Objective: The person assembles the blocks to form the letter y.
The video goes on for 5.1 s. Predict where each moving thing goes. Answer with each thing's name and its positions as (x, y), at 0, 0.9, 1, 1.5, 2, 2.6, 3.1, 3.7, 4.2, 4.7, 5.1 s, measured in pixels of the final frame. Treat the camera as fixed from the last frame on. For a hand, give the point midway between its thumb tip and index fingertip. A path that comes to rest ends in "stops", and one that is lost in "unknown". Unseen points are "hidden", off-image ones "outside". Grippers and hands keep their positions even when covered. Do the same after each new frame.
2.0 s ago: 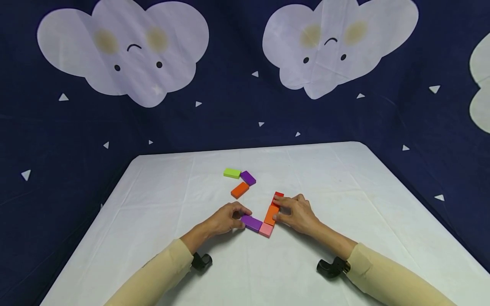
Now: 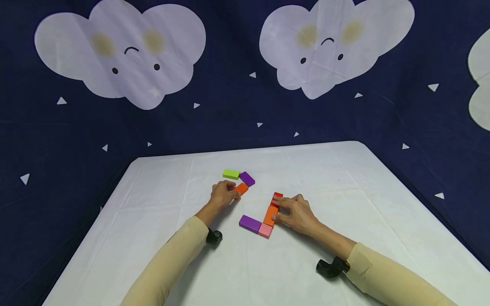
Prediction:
orange rectangular block: (241, 190) (240, 190) (240, 190) (236, 194) (231, 203) (232, 214) stops
left hand: (238, 191) (238, 192) (238, 193) (235, 195) (230, 203) (229, 212) (230, 213) (230, 215) (230, 215) (230, 197) (235, 178)

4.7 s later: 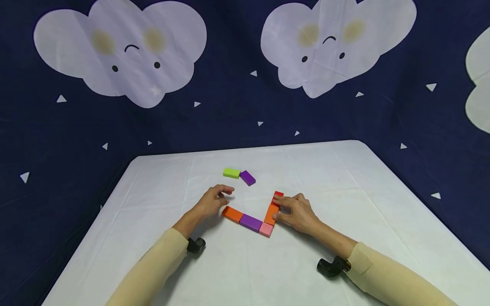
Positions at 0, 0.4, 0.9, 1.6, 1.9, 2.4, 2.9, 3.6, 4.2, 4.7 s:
purple rectangular block: (247, 178) (247, 178) (247, 178) (249, 179) (250, 179) (247, 184) (244, 185) (248, 194) (256, 235) (256, 252)
left hand: (231, 196) (236, 177) (245, 174) (249, 178) (250, 179) (247, 184) (245, 186) (250, 194) (257, 237) (258, 251)

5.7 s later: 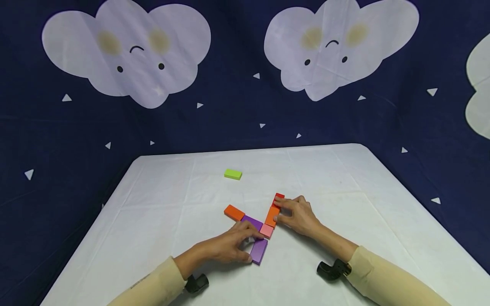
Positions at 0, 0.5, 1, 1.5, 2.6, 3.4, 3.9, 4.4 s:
left hand: (258, 249) (259, 248) (259, 248) (259, 247) (252, 221) (229, 171) (234, 173) (233, 174)

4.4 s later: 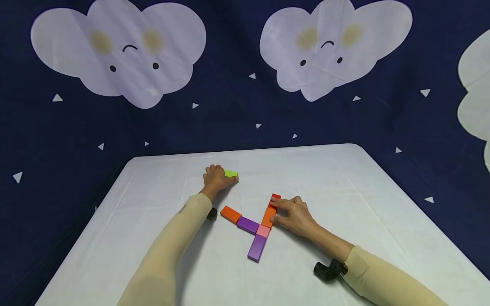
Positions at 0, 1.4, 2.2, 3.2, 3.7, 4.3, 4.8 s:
lime green rectangular block: (231, 174) (224, 173) (237, 221) (241, 277) (241, 276) (245, 274) (246, 274)
left hand: (229, 175) (223, 174) (236, 220) (240, 275) (240, 276) (245, 275) (245, 273)

